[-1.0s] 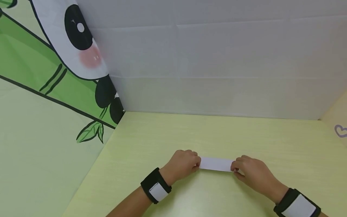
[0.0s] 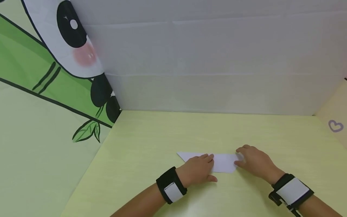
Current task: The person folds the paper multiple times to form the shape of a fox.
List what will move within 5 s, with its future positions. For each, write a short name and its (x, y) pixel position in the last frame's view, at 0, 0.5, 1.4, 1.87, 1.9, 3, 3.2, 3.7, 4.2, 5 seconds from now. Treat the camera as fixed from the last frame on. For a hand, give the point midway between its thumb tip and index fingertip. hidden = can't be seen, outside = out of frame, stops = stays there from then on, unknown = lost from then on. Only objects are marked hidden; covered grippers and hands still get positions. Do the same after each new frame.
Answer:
right hand: (231, 159) (231, 159) (219, 162) (215, 168) (215, 169) (211, 176) (211, 177) (211, 184) (214, 199) (219, 163)

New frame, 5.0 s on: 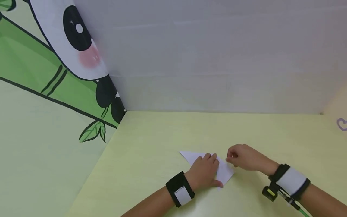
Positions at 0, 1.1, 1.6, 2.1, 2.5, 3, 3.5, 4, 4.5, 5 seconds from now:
left hand: (215, 173) (214, 176) (213, 177) (213, 176) (213, 175) (213, 175) (213, 175) (214, 173) (207, 171) (178, 156)
right hand: (222, 163) (215, 157) (215, 159) (222, 165) (228, 170) (229, 172) (214, 171) stops

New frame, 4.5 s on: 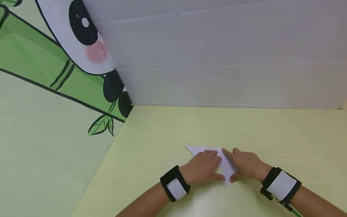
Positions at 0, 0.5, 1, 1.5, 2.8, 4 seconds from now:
white folded origami paper: (220, 160) (217, 159) (218, 160) (218, 159) (223, 166) (224, 168)
left hand: (214, 166) (185, 151) (185, 151) (186, 150) (214, 182) (216, 179)

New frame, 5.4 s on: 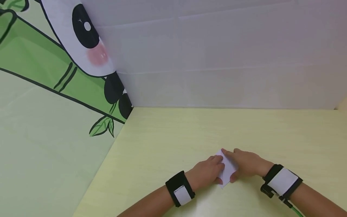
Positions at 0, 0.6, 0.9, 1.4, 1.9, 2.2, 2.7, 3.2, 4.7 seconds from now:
left hand: (216, 176) (216, 175) (217, 174) (217, 174) (218, 174) (212, 165) (207, 150) (208, 152) (200, 160)
right hand: (220, 163) (218, 152) stops

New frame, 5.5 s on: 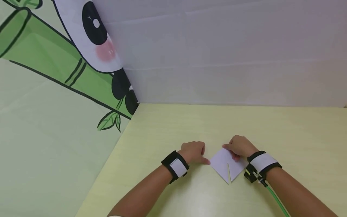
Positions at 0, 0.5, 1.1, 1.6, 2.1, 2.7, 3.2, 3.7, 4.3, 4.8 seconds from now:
white folded origami paper: (228, 165) (228, 165) (228, 162) (228, 165) (228, 166) (228, 166) (227, 165) (227, 165) (227, 161) (227, 155)
left hand: (200, 159) (200, 159) (199, 159) (199, 159) (200, 160) (221, 178) (218, 189) (218, 193) (221, 191) (220, 188)
right hand: (222, 151) (222, 151) (222, 144) (221, 148) (220, 148) (221, 149) (220, 148) (221, 148) (222, 143) (221, 138)

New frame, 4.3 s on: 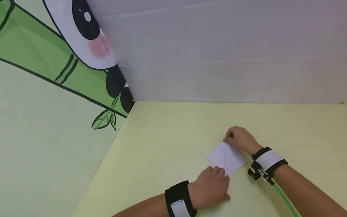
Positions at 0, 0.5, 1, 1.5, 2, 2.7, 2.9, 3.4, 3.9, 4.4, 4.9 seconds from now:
white folded origami paper: (226, 159) (226, 153) (227, 143) (222, 139) (225, 150) (227, 157) (226, 156) (230, 151) (229, 151) (226, 157) (225, 158)
left hand: (220, 189) (220, 186) (221, 171) (215, 174) (205, 166) (212, 171) (213, 170) (221, 161) (224, 164) (221, 171) (221, 172)
right hand: (220, 140) (220, 135) (223, 134) (222, 142) (224, 165) (225, 175) (225, 176) (230, 162) (230, 164) (228, 173) (228, 174)

